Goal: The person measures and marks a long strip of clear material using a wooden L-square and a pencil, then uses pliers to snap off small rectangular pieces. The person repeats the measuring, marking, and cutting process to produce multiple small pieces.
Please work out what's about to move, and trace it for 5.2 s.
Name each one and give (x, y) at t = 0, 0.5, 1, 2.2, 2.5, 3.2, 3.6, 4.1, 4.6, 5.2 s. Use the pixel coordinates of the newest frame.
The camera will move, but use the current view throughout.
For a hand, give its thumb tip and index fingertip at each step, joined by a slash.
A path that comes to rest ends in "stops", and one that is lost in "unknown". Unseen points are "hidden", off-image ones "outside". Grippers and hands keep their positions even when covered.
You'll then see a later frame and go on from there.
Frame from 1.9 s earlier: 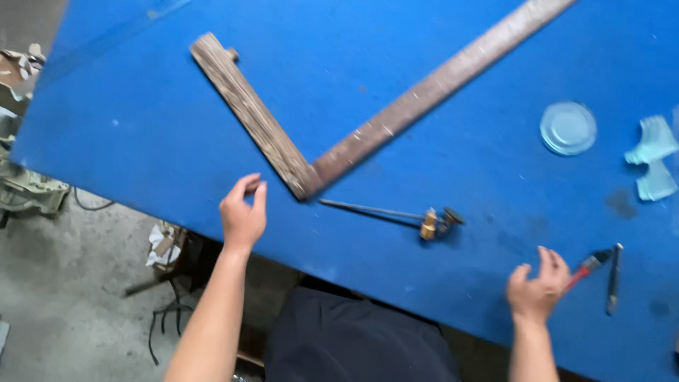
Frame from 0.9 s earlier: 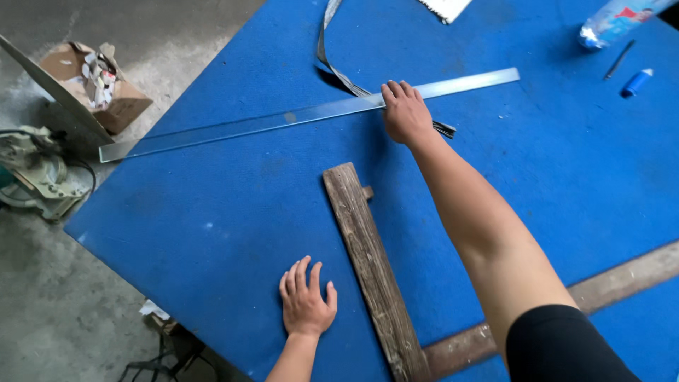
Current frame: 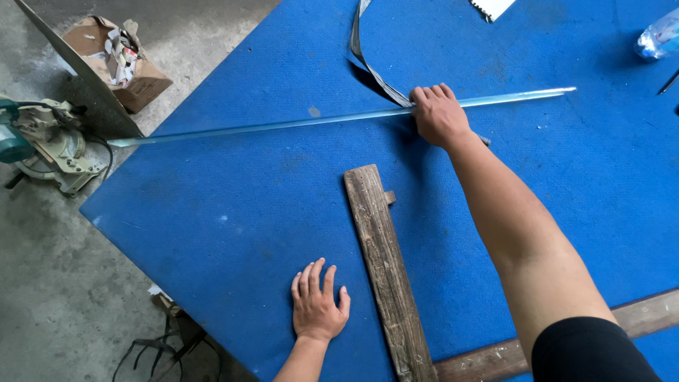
long clear glass strip: (345, 117) (373, 137) (457, 376) outside outside outside outside stops
wooden L-square: (499, 359) (499, 359) (499, 359) (499, 359) (499, 359) (499, 359) (499, 359) outside (535, 374) (541, 380)
left hand: (343, 289)/(334, 268) (342, 291)/(333, 268) (323, 300)/(319, 282) outside outside outside outside outside outside outside
right hand: (416, 109)/(413, 101) (412, 127)/(424, 137) outside outside outside outside outside outside outside outside

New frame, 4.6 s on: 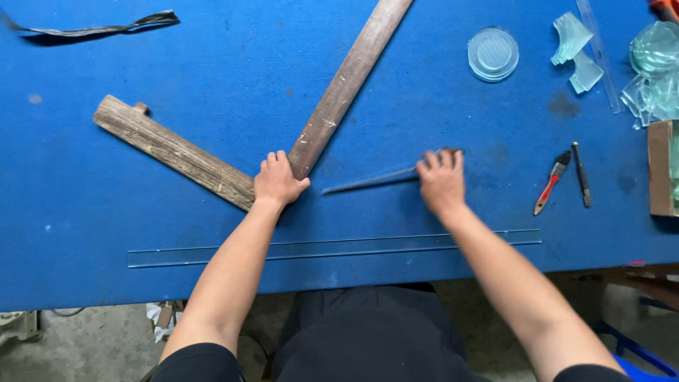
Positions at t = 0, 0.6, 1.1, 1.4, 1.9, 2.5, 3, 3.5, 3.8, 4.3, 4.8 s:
wooden L-square: (309, 144) (310, 144) (334, 175) (360, 200) (401, 214) (404, 202) (404, 192) stops
brass circle glass cutter with steel rod: (414, 172) (562, 181) (596, 206) (607, 199) (606, 209) stops
left hand: (310, 182)/(283, 163) (317, 175)/(288, 162) (346, 207)/(314, 202) (378, 231)/(345, 228) (426, 243)/(391, 240) (361, 243)/(346, 230) (335, 288)/(335, 237) (303, 289)/(301, 238) (300, 288)/(299, 238) (198, 235)/(162, 239) (195, 233)/(138, 244)
right hand: (425, 172)/(421, 169) (573, 197)/(571, 192) (600, 214)/(598, 214) (612, 208)/(618, 207) (454, 261)/(452, 245) (414, 288)/(412, 261) (405, 280)/(405, 247) (360, 282)/(360, 252) (359, 281)/(360, 251) (354, 274)/(357, 248) (393, 272)/(403, 245)

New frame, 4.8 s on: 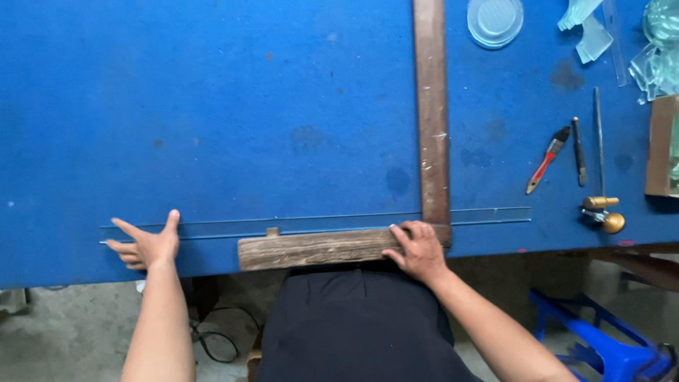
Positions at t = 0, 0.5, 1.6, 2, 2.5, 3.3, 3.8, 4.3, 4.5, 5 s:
long clear glass strip: (318, 225) (369, 240) (369, 240) (369, 240) (273, 208) (243, 209) (239, 210) (234, 210) (243, 208) (254, 208)
wooden L-square: (435, 168) (463, 167) (467, 167) (460, 163) (441, 151) stops
left hand: (174, 211)/(113, 222) (365, 260)/(368, 211) (314, 255)/(310, 206) (315, 263)/(327, 218) (308, 238)/(313, 203) (307, 234)/(297, 197) (285, 202)/(272, 183) (157, 194)/(122, 208) (166, 191)/(131, 208) (192, 189)/(140, 196)
right hand: (382, 253)/(393, 226) (437, 235)/(446, 215) (492, 232)/(505, 218) (452, 246)/(474, 236) (453, 213)/(474, 200) (445, 209)/(453, 199) (446, 210)/(454, 200) (443, 223)/(459, 217) (443, 221)/(462, 215) (440, 225)/(472, 213)

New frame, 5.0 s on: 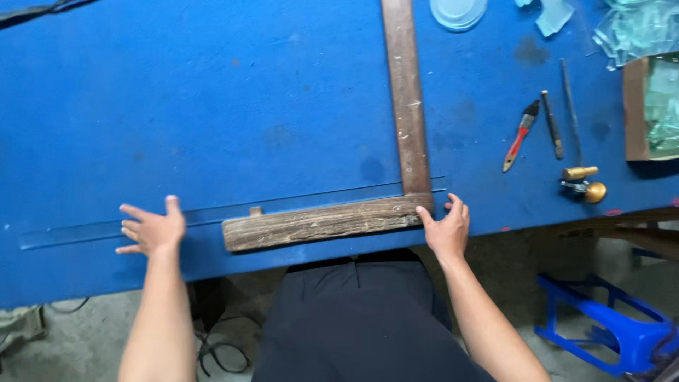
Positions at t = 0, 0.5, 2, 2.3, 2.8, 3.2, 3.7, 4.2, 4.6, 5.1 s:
short clear plastic ruler: (582, 16) (582, 16) (582, 16) (582, 16) (582, 16) (582, 16) (582, 16) (582, 16) (582, 16) outside
left hand: (171, 198)/(122, 209) (417, 215)/(400, 183) (411, 216)/(395, 181) (412, 215)/(401, 193) (410, 216)/(396, 196) (412, 214)/(395, 195) (412, 214)/(396, 194) (414, 215)/(409, 188) (432, 216)/(411, 179) (436, 214)/(412, 178)
right hand: (420, 211)/(450, 196) (440, 201)/(445, 183) (440, 201)/(437, 182) (440, 200)/(437, 182) (440, 200)/(439, 180) (439, 202)/(438, 180) (439, 202)/(438, 180) (445, 201)/(448, 175) (480, 156)/(476, 152) (578, 37)/(587, 23)

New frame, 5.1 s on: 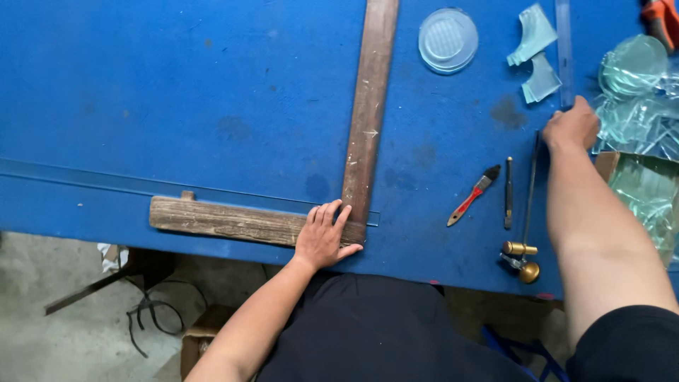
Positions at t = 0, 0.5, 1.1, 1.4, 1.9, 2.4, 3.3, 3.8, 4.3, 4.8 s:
short clear plastic ruler: (565, 51) (544, 153) (394, 266) (388, 276) (379, 278) (384, 308) (383, 301) (384, 301) (383, 304) (414, 324)
left hand: (362, 248)/(348, 206) (360, 249)/(347, 206) (371, 234)/(371, 197) (371, 255)/(378, 222) (371, 259)/(375, 222) (367, 264)/(368, 224) (362, 264)/(367, 223) (362, 265)/(368, 224) (362, 266)/(369, 226) (365, 261)/(362, 222)
right hand: (559, 112)/(573, 102) (546, 146)/(542, 143) (381, 288)/(386, 285) (371, 293)/(373, 290) (371, 292)/(368, 288) (364, 307)/(362, 303) (357, 306)/(355, 304) (358, 307)/(356, 305) (358, 307)/(356, 304) (404, 305)/(399, 296)

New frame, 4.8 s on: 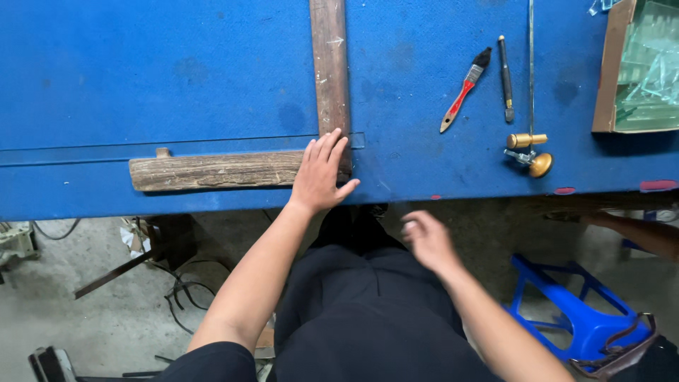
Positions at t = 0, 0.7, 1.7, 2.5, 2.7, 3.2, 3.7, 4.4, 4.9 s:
short clear plastic ruler: (403, 212) (423, 160) (423, 154) (424, 156) (423, 155) (422, 155) (422, 154) (495, 85) (565, 19)
left hand: (357, 182)/(346, 138) (358, 185)/(358, 160) (360, 185)/(358, 160) (357, 176)/(358, 160) (357, 177)/(358, 160) (358, 176)/(358, 159) (358, 177)/(358, 160) (356, 179)/(357, 153) (340, 142)/(316, 110)
right hand: (411, 226)/(405, 218) (446, 162)/(450, 145) (446, 158)/(444, 144) (444, 159)/(443, 146) (444, 159)/(442, 146) (443, 159)/(440, 146) (443, 158)/(440, 146) (511, 137)/(519, 120) (555, 53)/(565, 45)

